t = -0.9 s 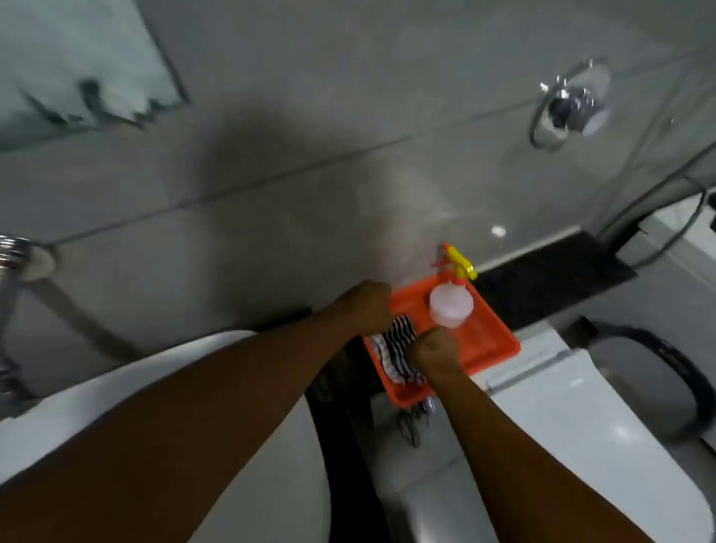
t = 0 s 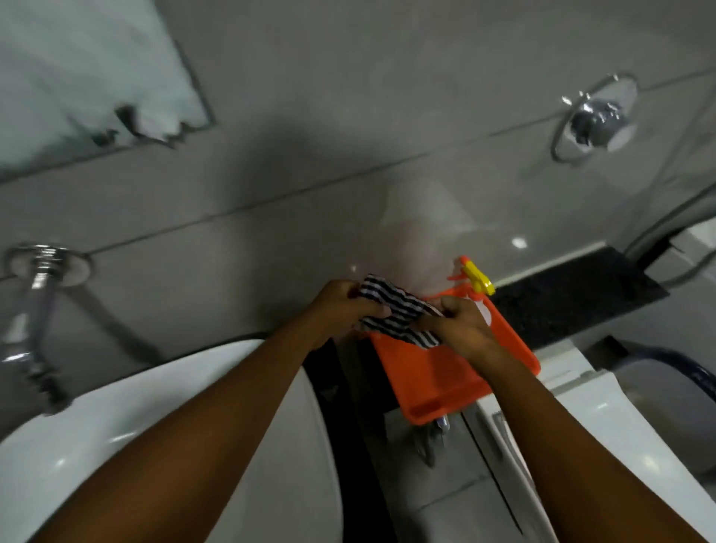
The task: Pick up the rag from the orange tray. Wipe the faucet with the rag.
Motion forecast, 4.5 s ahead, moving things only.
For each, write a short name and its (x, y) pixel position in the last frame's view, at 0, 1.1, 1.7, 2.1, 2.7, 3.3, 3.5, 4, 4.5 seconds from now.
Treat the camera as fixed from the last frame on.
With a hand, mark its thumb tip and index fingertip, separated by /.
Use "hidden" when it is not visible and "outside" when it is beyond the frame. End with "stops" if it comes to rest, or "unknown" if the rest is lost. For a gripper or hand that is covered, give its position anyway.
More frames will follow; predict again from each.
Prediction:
black and white striped rag: (397, 311) (76, 269) (94, 280) (80, 284) (60, 396) (81, 338) (81, 289) (89, 291) (75, 357)
left hand: (384, 317)/(381, 303) (62, 253)/(62, 278) (80, 270)/(79, 280) (75, 269)/(79, 285) (39, 398)/(69, 362) (64, 340)/(51, 331) (58, 271)/(55, 282) (77, 274)/(87, 282) (47, 364)/(77, 343)
right hand: (416, 323)/(420, 317) (76, 233)/(86, 230) (169, 251)/(137, 198) (170, 253)/(138, 196) (178, 258)/(138, 194) (176, 259)/(140, 194) (180, 258)/(143, 195) (177, 261)/(148, 195) (182, 268)/(149, 198)

